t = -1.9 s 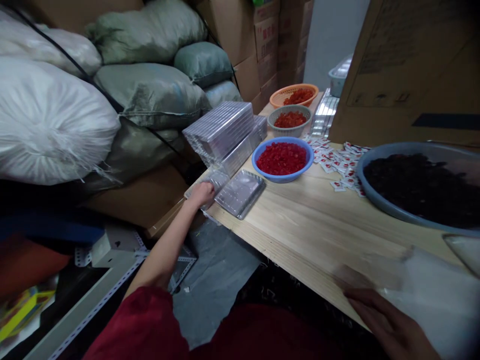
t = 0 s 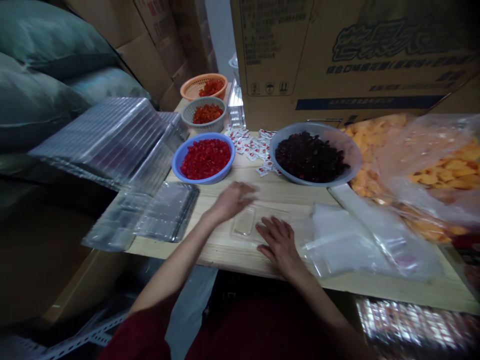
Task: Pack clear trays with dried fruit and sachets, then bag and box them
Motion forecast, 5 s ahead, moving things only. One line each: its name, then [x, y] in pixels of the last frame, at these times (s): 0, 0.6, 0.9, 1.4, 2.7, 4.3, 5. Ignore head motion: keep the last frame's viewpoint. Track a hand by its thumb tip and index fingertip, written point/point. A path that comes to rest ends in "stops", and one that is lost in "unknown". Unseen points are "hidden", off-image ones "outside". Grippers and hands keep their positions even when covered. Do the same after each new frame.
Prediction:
red dried fruit piece: hidden hidden hidden [271, 211] [283, 215] stops
red dried fruit piece: hidden hidden hidden hidden [194, 159] [280, 225] [280, 225]
dark dried fruit piece: hidden hidden hidden hidden [311, 163] [288, 228] [288, 228]
left hand: [249, 194]/[253, 189] [216, 170]/[216, 170] [211, 164]/[209, 163] [273, 213]/[272, 211] [202, 156]/[200, 154] unknown
right hand: [260, 246]/[255, 228] [306, 169]/[301, 165] [306, 169]/[302, 167] [286, 219]/[283, 221] [312, 166]/[312, 168] [312, 173]/[305, 168] [314, 183]/[308, 178]

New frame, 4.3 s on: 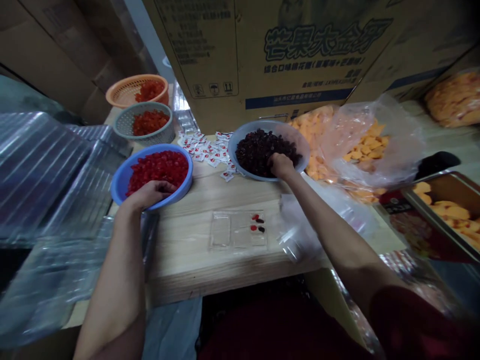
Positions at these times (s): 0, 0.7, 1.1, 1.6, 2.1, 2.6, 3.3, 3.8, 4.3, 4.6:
white and red sachet: hidden hidden hidden hidden [228, 176] [226, 201] [238, 220] [244, 218] stops
white and red sachet: hidden hidden hidden hidden hidden hidden hidden hidden [219, 183] [244, 242]
right hand: [273, 169]/[267, 166] [276, 181]/[270, 177] [263, 273]/[252, 269] [277, 271]/[264, 263] [278, 256]/[267, 250] [260, 230]/[252, 227] [244, 234]/[236, 222] [248, 239]/[239, 223] [264, 237]/[258, 217] [261, 272]/[251, 261]

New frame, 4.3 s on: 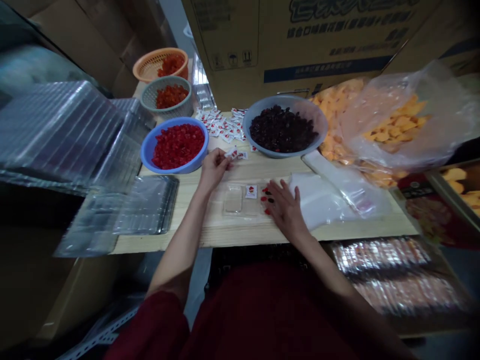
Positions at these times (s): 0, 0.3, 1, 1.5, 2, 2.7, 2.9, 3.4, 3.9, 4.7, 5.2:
white and red sachet: [231, 153] [250, 208] stops
orange mango-shaped piece: hidden hidden hidden [389, 128] [314, 158] [231, 191] stops
left hand: [232, 158]/[230, 160] [246, 204]/[246, 208] [248, 198]/[247, 191] [251, 194]/[247, 190] [231, 195]/[229, 194] [204, 212]/[207, 209] [227, 199]/[226, 192] [232, 190]/[232, 184] [239, 188]/[232, 174] [228, 194]/[224, 186] [226, 196]/[225, 192]
right hand: [268, 204]/[264, 186] [263, 233]/[254, 223] [398, 212]/[388, 196] [388, 131]/[388, 130] unknown

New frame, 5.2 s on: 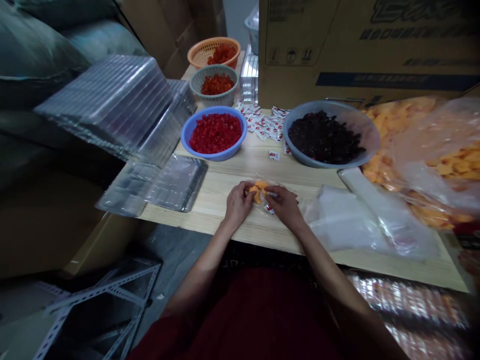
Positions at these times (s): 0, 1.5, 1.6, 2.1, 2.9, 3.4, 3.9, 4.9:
orange mango-shaped piece: [258, 196] [257, 204] stops
left hand: [253, 192]/[253, 188] [251, 207]/[254, 199] [251, 207]/[251, 202] [214, 186]/[217, 181] [190, 181]/[187, 185] [188, 187]/[188, 188] unknown
right hand: [268, 196]/[264, 190] [265, 199]/[258, 199] [264, 201]/[257, 201] [272, 200]/[264, 189] [282, 229]/[275, 221] [282, 232]/[275, 222] [280, 240]/[273, 230] [275, 237]/[268, 228]

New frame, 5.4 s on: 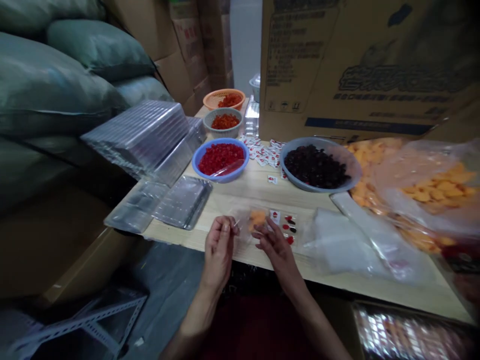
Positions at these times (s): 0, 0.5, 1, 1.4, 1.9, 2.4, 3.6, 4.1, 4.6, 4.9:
clear compartment tray: [272, 226] [272, 226] [272, 226] [267, 226] [269, 224] [287, 239] [254, 219] [289, 236] [284, 244] [286, 253]
clear tray lid: [246, 216] [269, 217] [273, 222] [266, 225] [269, 223] [286, 238] [252, 218] [287, 234] [282, 242] [285, 252]
red dried fruit piece: [288, 217] [288, 217] [288, 217] [282, 217] [287, 217] [304, 224] [264, 202] [302, 218] [298, 226] [303, 236]
dark dried fruit piece: [292, 222] [292, 222] [292, 222] [285, 222] [291, 220] [308, 228] [268, 204] [308, 222] [302, 229] [305, 229]
red dried fruit piece: [286, 226] [286, 226] [286, 226] [280, 227] [284, 226] [303, 235] [266, 211] [304, 230] [299, 237] [303, 247]
dark dried fruit piece: [293, 230] [293, 230] [293, 230] [287, 229] hidden hidden [272, 209] [311, 228] [305, 235] [309, 246]
red dried fruit piece: [289, 240] [289, 240] [289, 240] [284, 239] [288, 240] [313, 251] [276, 219] [317, 242] [309, 249] [312, 260]
white and red sachet: [275, 216] [275, 216] [275, 216] [268, 218] [272, 214] [285, 227] [251, 211] [285, 224] [282, 232] [285, 242]
white and red sachet: [273, 234] [273, 234] [273, 234] [267, 234] [270, 233] [292, 251] [260, 226] [297, 246] [292, 253] [296, 267]
orange mango-shaped piece: [258, 215] [258, 215] [258, 215] [252, 216] [256, 213] [267, 229] [237, 219] [268, 232] [263, 238] [265, 248]
orange mango-shaped piece: [256, 223] [256, 223] [256, 223] [252, 225] [253, 222] [270, 239] [241, 229] [274, 241] [268, 250] [270, 261]
left hand: [229, 225]/[231, 231] [236, 208]/[236, 199] [253, 207]/[251, 200] [249, 217]/[243, 212] [251, 214]/[245, 213] [272, 241]/[268, 230] [244, 227]/[242, 218] [276, 241]/[272, 229] [274, 251]/[267, 238] [277, 261]/[272, 250]
right hand: [264, 240]/[267, 220] [303, 221]/[303, 209] [300, 230]/[301, 221] [289, 235]/[290, 220] [288, 230]/[294, 214] [313, 238]/[313, 221] [313, 245]/[316, 249] [318, 247]/[323, 250] [322, 242]/[324, 245] [322, 242]/[320, 245]

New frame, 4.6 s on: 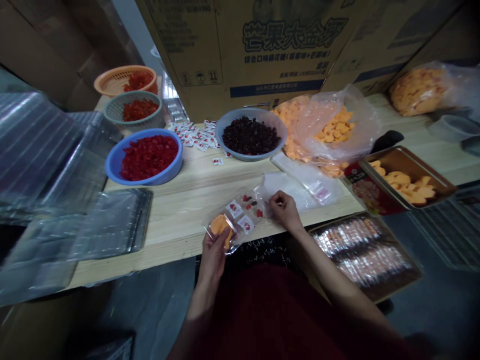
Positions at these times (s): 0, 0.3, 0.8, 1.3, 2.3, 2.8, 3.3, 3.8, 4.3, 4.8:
clear compartment tray: [237, 219] [241, 226] [249, 222] [250, 211] [251, 214] [254, 212] [260, 211] [260, 213] [267, 207] [260, 206]
clear tray lid: [237, 218] [241, 225] [249, 221] [250, 210] [251, 213] [253, 211] [260, 210] [260, 212] [267, 206] [260, 205]
red dried fruit piece: [245, 198] [252, 204] [258, 204] [255, 192] hidden hidden hidden hidden hidden [265, 190]
dark dried fruit piece: [249, 199] [251, 198] [256, 196] [260, 193] hidden hidden hidden hidden hidden hidden
red dried fruit piece: [249, 207] [255, 214] [262, 213] [259, 201] hidden hidden hidden hidden [276, 198] [268, 198]
dark dried fruit piece: [254, 203] [260, 210] [267, 210] [264, 198] hidden hidden hidden hidden [280, 195] [273, 195]
red dried fruit piece: [259, 213] [264, 221] [267, 213] [269, 206] hidden hidden hidden hidden [287, 204] [279, 205]
white and red sachet: [234, 209] [239, 216] [247, 212] [245, 203] [248, 207] [252, 203] [257, 203] [256, 204] [261, 199] [255, 197]
white and red sachet: [246, 224] [252, 234] [259, 229] [258, 216] [260, 223] [263, 221] [268, 219] [268, 220] [267, 215] [265, 210]
orange mango-shaped piece: [217, 223] [222, 232] [232, 225] [232, 216] [234, 220] [237, 215] [242, 214] [243, 218] [251, 214] [243, 209]
orange mango-shaped piece: [225, 232] [230, 240] [238, 234] [240, 223] [240, 226] [242, 221] [247, 220] [250, 223] [259, 220] [249, 219]
clear plastic bag: [282, 195] [283, 195] [285, 195] [286, 195] [280, 195] [281, 195] [283, 194] [278, 196] [278, 200] [266, 203]
left hand: [230, 229]/[224, 220] [236, 237]/[231, 230] [241, 229]/[237, 220] [244, 220]/[239, 213] [246, 227]/[238, 217] [249, 221]/[244, 214] [253, 220]/[247, 211] [255, 220]/[249, 214] [264, 216]/[258, 212] [245, 230]/[245, 224]
right hand: [270, 202]/[272, 204] [269, 203]/[268, 206] [274, 211]/[272, 212] [284, 212]/[283, 215] [269, 194]/[266, 194] [264, 194]/[262, 198] [273, 189]/[269, 191] [273, 203]/[272, 203] [274, 223]/[271, 225] [258, 226]/[256, 233]

